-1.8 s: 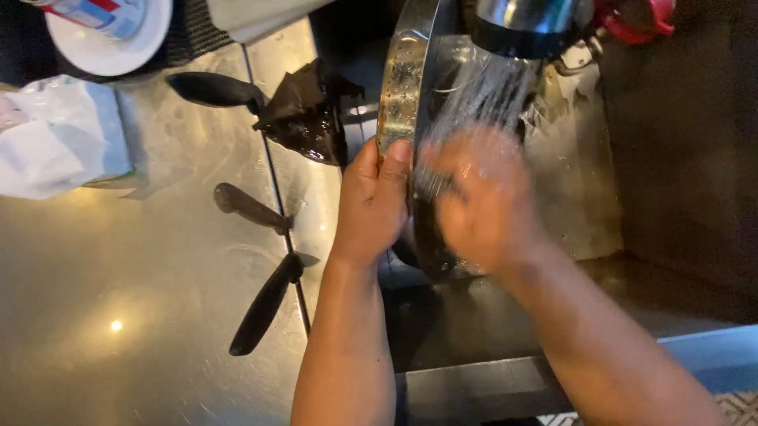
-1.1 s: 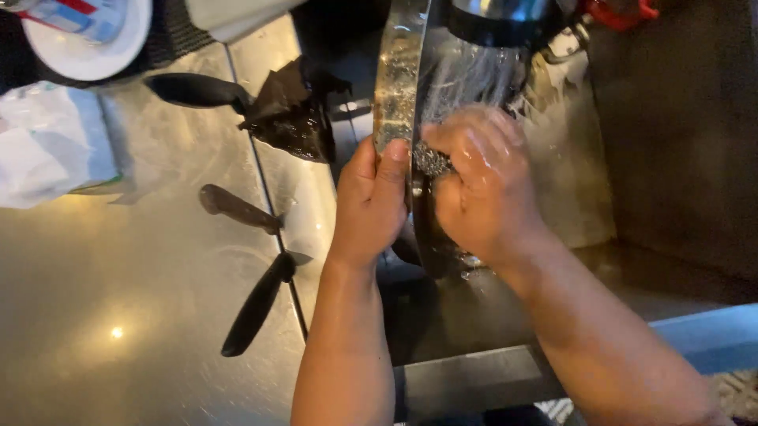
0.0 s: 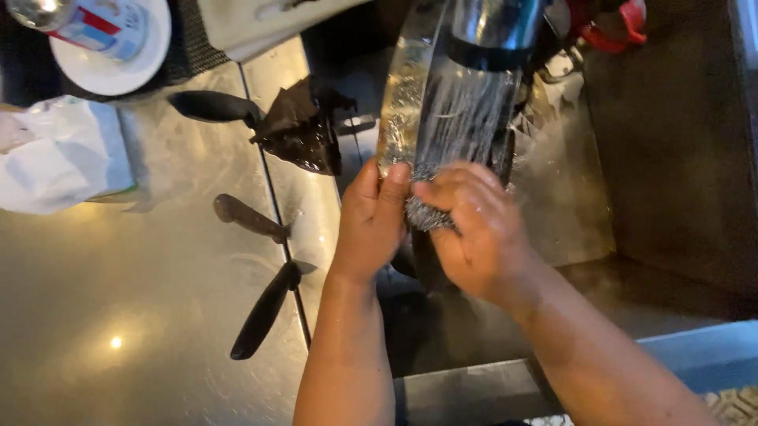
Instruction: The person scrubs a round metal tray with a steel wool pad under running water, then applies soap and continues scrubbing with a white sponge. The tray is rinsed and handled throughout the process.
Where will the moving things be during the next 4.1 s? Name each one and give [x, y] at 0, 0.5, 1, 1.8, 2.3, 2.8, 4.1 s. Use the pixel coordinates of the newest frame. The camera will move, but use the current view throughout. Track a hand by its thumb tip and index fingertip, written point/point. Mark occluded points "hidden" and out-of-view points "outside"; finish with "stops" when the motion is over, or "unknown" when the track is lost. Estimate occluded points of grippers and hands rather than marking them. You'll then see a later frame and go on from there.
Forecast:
round metal tray with holes: [441, 128] [417, 129] [429, 117] [465, 101] [457, 98] [436, 105] [425, 96]
steel wool pad: [429, 211] [533, 132] [563, 111] [604, 82] [582, 77] [554, 89] [463, 161]
left hand: [400, 167]/[404, 185] [365, 151]/[390, 148] [385, 188]/[356, 107] [418, 169]/[365, 103] [401, 160]/[360, 119] [380, 158]/[371, 138] [404, 180]/[378, 152]
right hand: [443, 212]/[423, 189] [550, 134]/[546, 104] [592, 109]/[575, 94] [627, 84]/[611, 81] [593, 86]/[592, 59] [578, 81]/[563, 72] [446, 163]/[437, 127]

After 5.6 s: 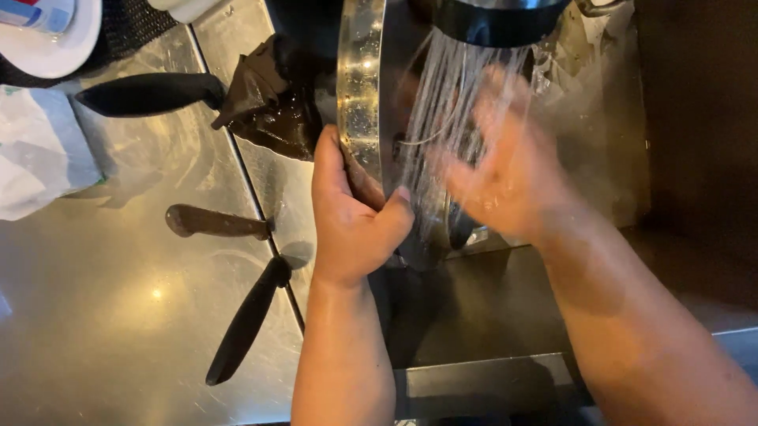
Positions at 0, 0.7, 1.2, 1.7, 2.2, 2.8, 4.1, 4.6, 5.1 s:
round metal tray with holes: [415, 95] [425, 98] [429, 95] [427, 96] [436, 96] [440, 93] [446, 101] [448, 99] [441, 91]
steel wool pad: [467, 144] [469, 151] [488, 133] [482, 141] [481, 159] [479, 160] [480, 157] [493, 136] [553, 103]
left hand: [399, 189]/[374, 135] [419, 193]/[391, 139] [412, 193]/[386, 142] [418, 195]/[393, 145] [422, 194]/[399, 161] [421, 195]/[397, 151] [431, 199]/[408, 155] [435, 202]/[408, 159] [402, 181]/[380, 146]
right hand: [434, 157]/[494, 76] [447, 160]/[478, 89] [480, 132]/[470, 98] [458, 157]/[516, 77] [438, 165]/[442, 145] [451, 164]/[455, 147] [457, 167]/[444, 131] [484, 146]/[468, 90] [537, 94]/[557, 84]

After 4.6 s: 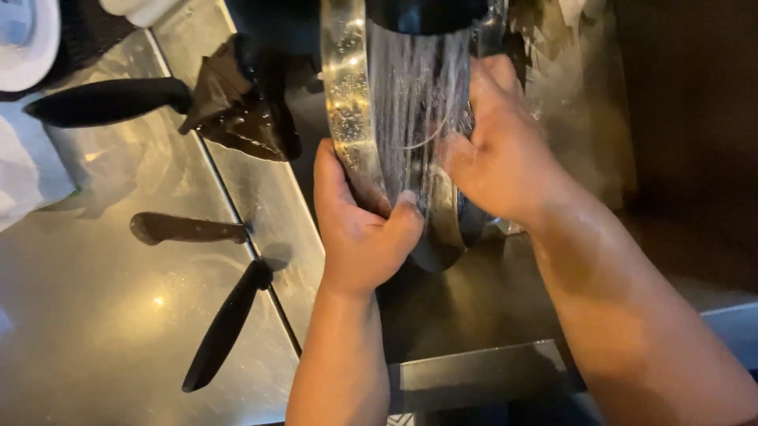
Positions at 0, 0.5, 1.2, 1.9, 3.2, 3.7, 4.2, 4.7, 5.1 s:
round metal tray with holes: [409, 89] [401, 81] [392, 93] [383, 106] [388, 113] [390, 116] [374, 108] [391, 111] [418, 126]
steel wool pad: [462, 124] [520, 87] [439, 156] [464, 129] [457, 154] [469, 143] [439, 156] [443, 149] [490, 102]
left hand: [403, 195]/[374, 152] [370, 175]/[344, 141] [358, 161]/[333, 128] [377, 168]/[351, 121] [383, 173]/[361, 145] [387, 173]/[361, 140] [363, 165]/[341, 133] [389, 186]/[361, 147] [434, 206]/[398, 151]
right hand: [453, 135]/[434, 78] [503, 79]/[522, 68] [406, 161]/[423, 133] [435, 135]/[470, 83] [423, 161]/[462, 146] [428, 152]/[459, 143] [412, 165]/[427, 132] [439, 155]/[459, 125] [498, 121]/[489, 76]

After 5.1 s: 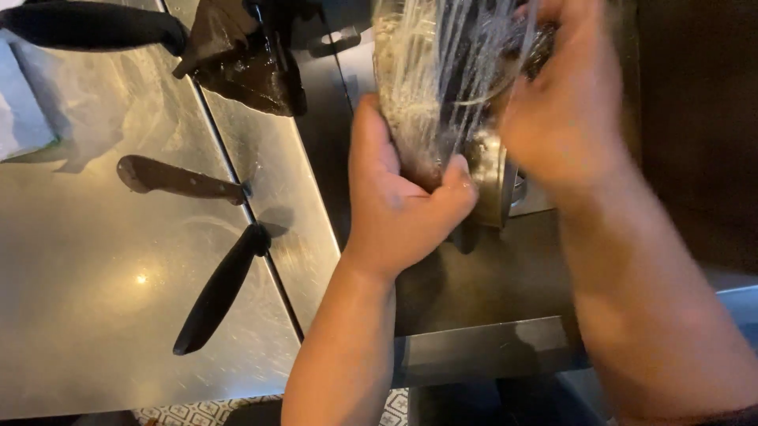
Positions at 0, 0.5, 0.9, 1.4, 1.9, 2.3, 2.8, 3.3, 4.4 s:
round metal tray with holes: [448, 69] [421, 58] [401, 51] [395, 46] [397, 53] [394, 55] [386, 35] [388, 31] [457, 39]
steel wool pad: [521, 53] [500, 97] [543, 59] [473, 100] [443, 179] [432, 173] [396, 186] [392, 180] [525, 60]
left hand: [459, 161]/[423, 98] [419, 134]/[391, 80] [377, 112]/[350, 83] [368, 102]/[351, 68] [371, 101]/[359, 74] [369, 103]/[351, 65] [351, 99]/[341, 79] [353, 100]/[345, 93] [430, 156]/[387, 79]
right hand: [527, 77]/[524, 23] [470, 105]/[516, 81] [538, 58]/[534, 31] [431, 99]/[458, 72] [408, 168]/[433, 173] [415, 142]/[412, 150] [384, 185]/[394, 198] [385, 175]/[402, 187] [533, 24]/outside

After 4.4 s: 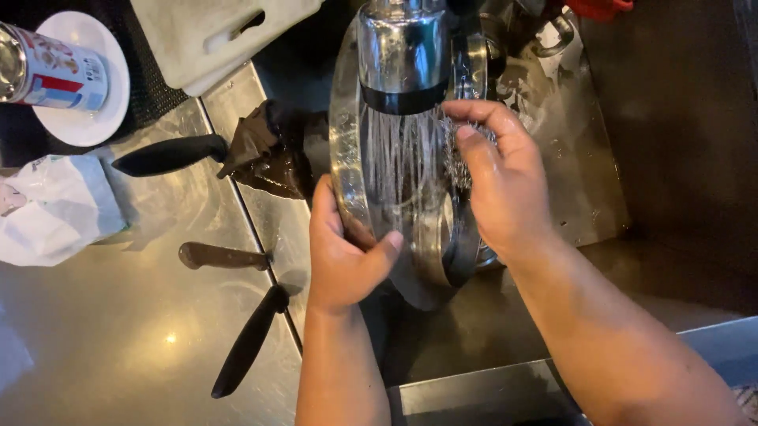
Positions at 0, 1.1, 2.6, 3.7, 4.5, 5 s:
round metal tray with holes: [409, 148] [385, 143] [401, 137] [399, 134] [404, 138] [374, 154]
steel wool pad: [464, 154] [449, 148] [430, 213] [503, 125] [450, 171] [427, 179]
left hand: [396, 230]/[364, 175] [347, 209]/[323, 164] [366, 217]/[348, 182] [353, 209]/[331, 172] [349, 198]/[319, 168] [323, 204]/[308, 179]
right hand: [465, 131]/[448, 113] [435, 160]/[451, 110] [420, 206]/[441, 215] [495, 132]/[504, 123] [432, 196]/[443, 154] [453, 186]/[419, 158]

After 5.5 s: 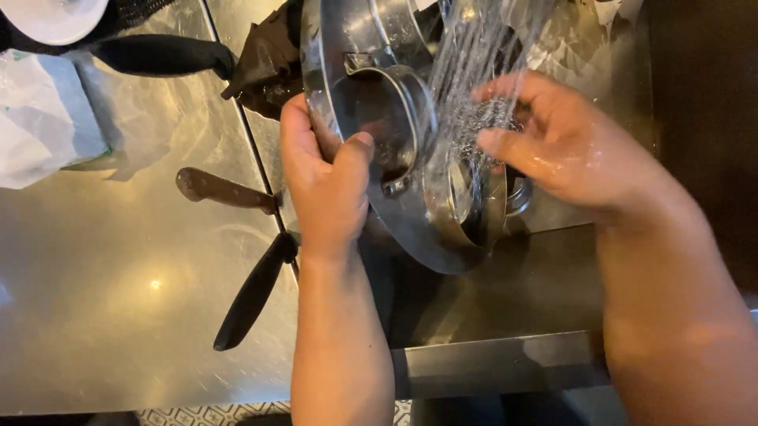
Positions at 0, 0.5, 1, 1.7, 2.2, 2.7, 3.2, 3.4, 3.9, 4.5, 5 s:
round metal tray with holes: [409, 92] [387, 92] [365, 79] [365, 79] [376, 78] [353, 83] [365, 72] [362, 63] [379, 77] [483, 137] [536, 160]
steel wool pad: [488, 128] [481, 228] [458, 232] [449, 221] [479, 217] [480, 228] [481, 223] [475, 213] [534, 258] [588, 295] outside
left hand: [361, 138]/[340, 104] [381, 148]/[345, 119] [378, 137]/[346, 111] [385, 158]/[359, 110] [400, 154]/[374, 104] [379, 144]/[349, 90] [386, 152]/[365, 79] [382, 147]/[366, 82] [375, 137]/[352, 84] [403, 183]/[373, 142] [421, 307]/[411, 242]
right hand: [486, 142]/[473, 100] [478, 254]/[482, 233] [445, 270]/[468, 233] [450, 222]/[459, 242] [482, 221]/[486, 226] [481, 239]/[484, 214] [485, 240]/[484, 223] [478, 218]/[492, 217] [523, 264]/[536, 254] [581, 303]/[581, 281] outside

